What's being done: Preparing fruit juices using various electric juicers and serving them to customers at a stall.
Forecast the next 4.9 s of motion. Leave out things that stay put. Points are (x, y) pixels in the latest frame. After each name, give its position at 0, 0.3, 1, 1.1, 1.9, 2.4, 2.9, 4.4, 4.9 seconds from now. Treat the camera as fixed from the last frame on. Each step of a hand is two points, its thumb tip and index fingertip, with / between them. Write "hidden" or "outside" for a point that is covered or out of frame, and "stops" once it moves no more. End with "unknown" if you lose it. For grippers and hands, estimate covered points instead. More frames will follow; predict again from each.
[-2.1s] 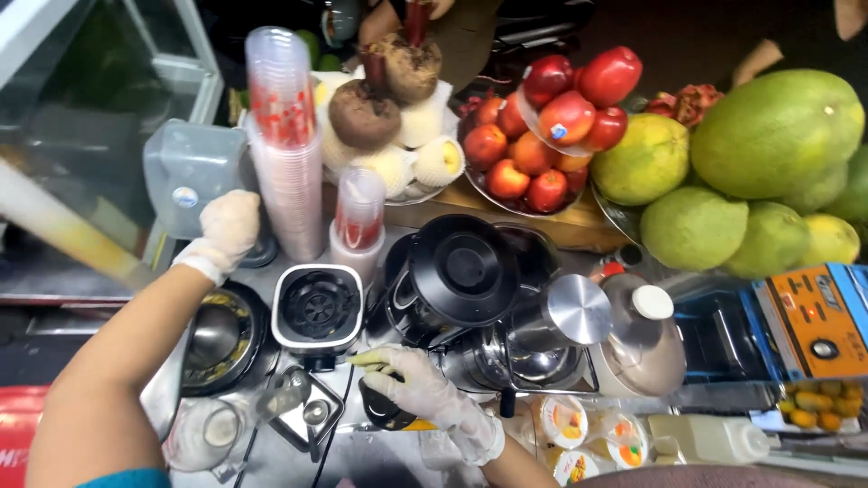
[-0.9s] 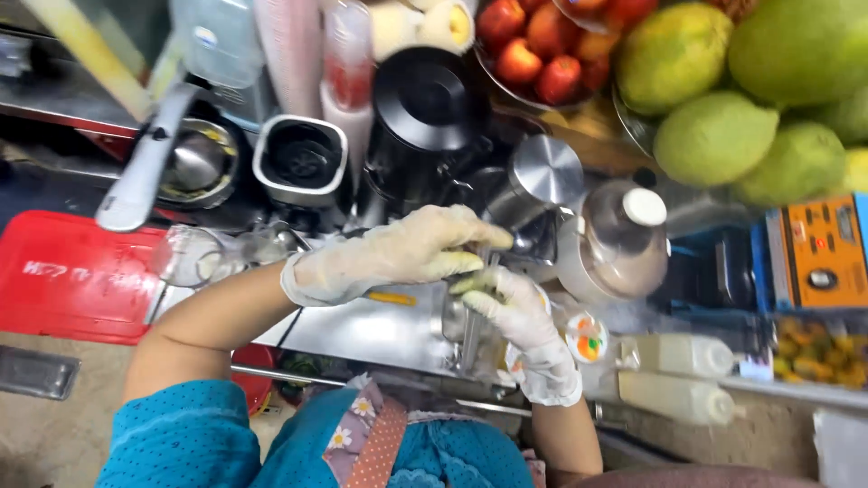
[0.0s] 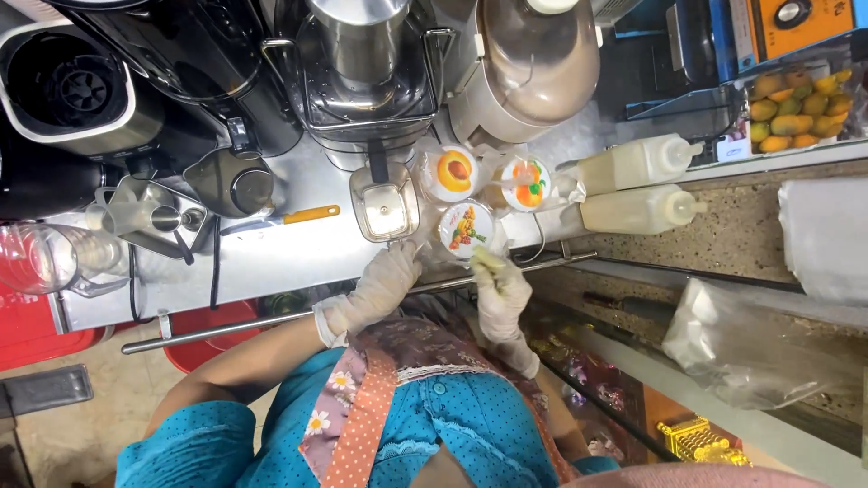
bagged juice cup with peach-print lid: (452, 171) (452, 171) (452, 171) (452, 171) (452, 171) (452, 171) (453, 175) outside outside
left hand: (415, 271)/(414, 256) (422, 273)/(413, 266) (423, 267)/(423, 240) (429, 231)/(422, 198) (413, 205)/(399, 156) (483, 194)/(492, 164) (443, 196)/(419, 163) outside outside
right hand: (478, 265)/(485, 250) (452, 270)/(458, 256) (517, 263)/(510, 247) (545, 252)/(528, 242) (503, 213)/(493, 194) (559, 216)/(559, 206) (495, 208)/(522, 180) outside outside

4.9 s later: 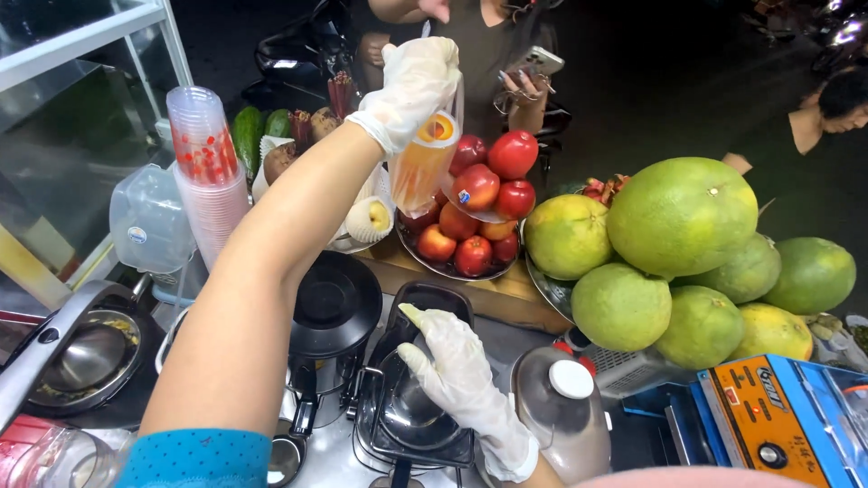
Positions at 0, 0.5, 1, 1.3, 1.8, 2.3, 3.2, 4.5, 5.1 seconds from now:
bagged juice cup with peach-print lid: (423, 160) (428, 135) hidden hidden hidden hidden hidden hidden hidden
bagged juice cup with orange-print lid: outside outside outside outside outside outside outside outside (473, 325)
left hand: (453, 73)/(453, 69) (455, 58)/(457, 41) (544, 179)/(538, 134) (569, 478)/(585, 417) (511, 479)/(488, 475) outside outside (448, 395)/(466, 373) (431, 271)/(383, 200)
right hand: (401, 352)/(410, 307) (401, 347)/(404, 313) (494, 355)/(500, 318) outside outside outside outside (635, 391)/(635, 285) (502, 213)/(483, 146)

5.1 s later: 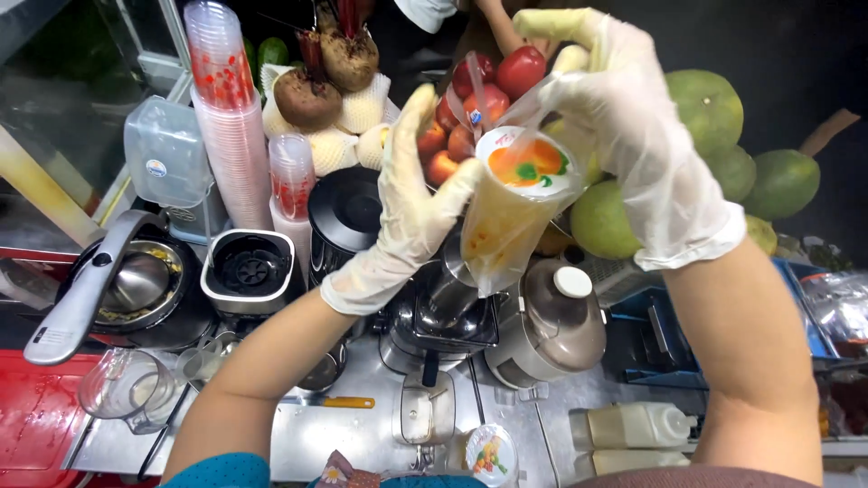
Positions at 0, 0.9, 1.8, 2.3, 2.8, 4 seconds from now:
bagged juice cup with orange-print lid: (515, 201) (432, 141) (433, 115) (427, 104) (426, 118) hidden
left hand: (470, 164)/(423, 100) (454, 102)/(445, 93) (447, 60)/(445, 63) (440, 37)/(438, 34) (438, 48)/(437, 46) (507, 221)/(524, 165)
right hand: (541, 97)/(523, 35) (457, 92)/(457, 30) (472, 161)/(490, 113) (437, 237)/(442, 190) (436, 236)/(442, 194) (573, 304)/(599, 283)

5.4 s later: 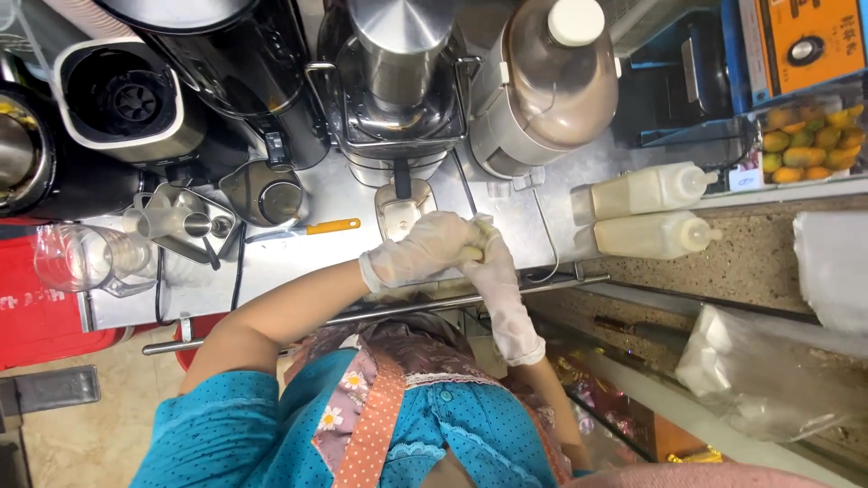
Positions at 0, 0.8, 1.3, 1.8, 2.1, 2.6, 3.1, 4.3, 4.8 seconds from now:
bagged juice cup with mixed-fruit-print lid: (468, 251) (452, 308) (344, 44) outside outside outside hidden hidden hidden
left hand: (477, 258)/(478, 251) (483, 283)/(496, 254) unknown
right hand: (454, 262)/(476, 222) (515, 269)/(503, 238) unknown

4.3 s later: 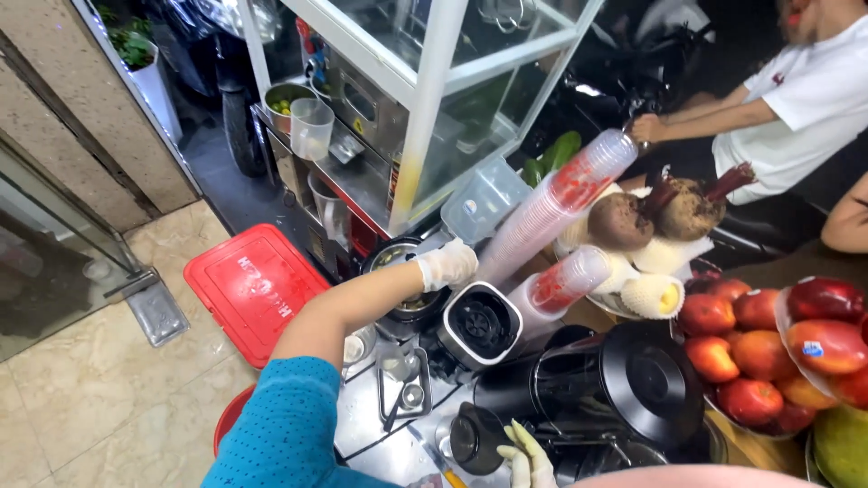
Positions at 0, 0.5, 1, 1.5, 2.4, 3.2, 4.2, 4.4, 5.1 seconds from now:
translucent blue plastic box lid: (484, 201) (484, 195) (488, 205) (475, 195) (501, 192) (501, 169) (487, 219) stops
left hand: (461, 283)/(462, 278) (486, 254)/(489, 248) (480, 238)/(475, 241) (474, 235)/(454, 224) (509, 229)/(492, 226) (482, 205)/(487, 195) (589, 327)/(605, 282) (726, 474)/(764, 405) outside

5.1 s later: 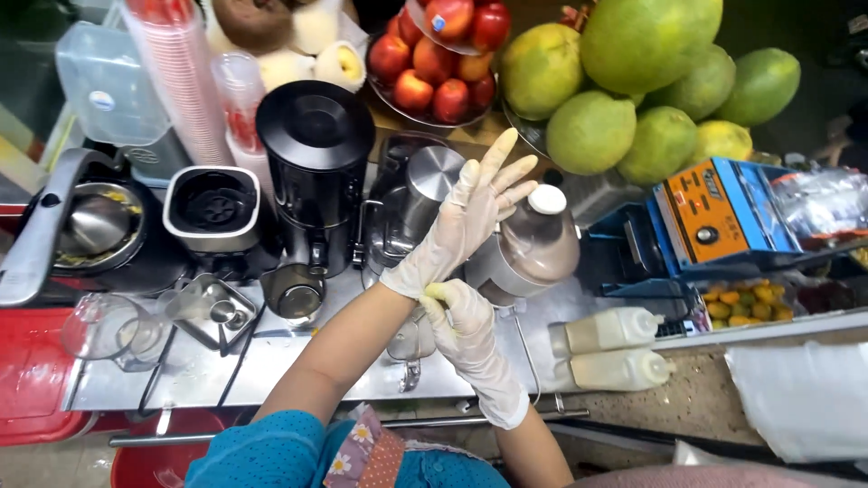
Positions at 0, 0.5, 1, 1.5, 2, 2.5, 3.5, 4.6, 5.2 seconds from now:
knife with orange handle: (321, 331) (321, 331) (321, 331) (321, 331) (321, 331) (321, 331) (311, 330) (242, 333) hidden
left hand: (472, 164)/(516, 140) (577, 258)/(571, 200) (532, 305)/(541, 269) (621, 377)/(614, 357) (625, 362)/(621, 357) (555, 321)/(550, 307) (227, 348)/(187, 340) (251, 374)/(233, 363) (485, 323)/(489, 291)
right hand: (422, 300)/(431, 292) (445, 364)/(453, 358) (440, 360)/(443, 355) (543, 282)/(564, 234) (563, 245)/(612, 211) (590, 243)/(562, 205) (309, 370)/(311, 327) (323, 370)/(319, 336) (545, 327)/(518, 301)

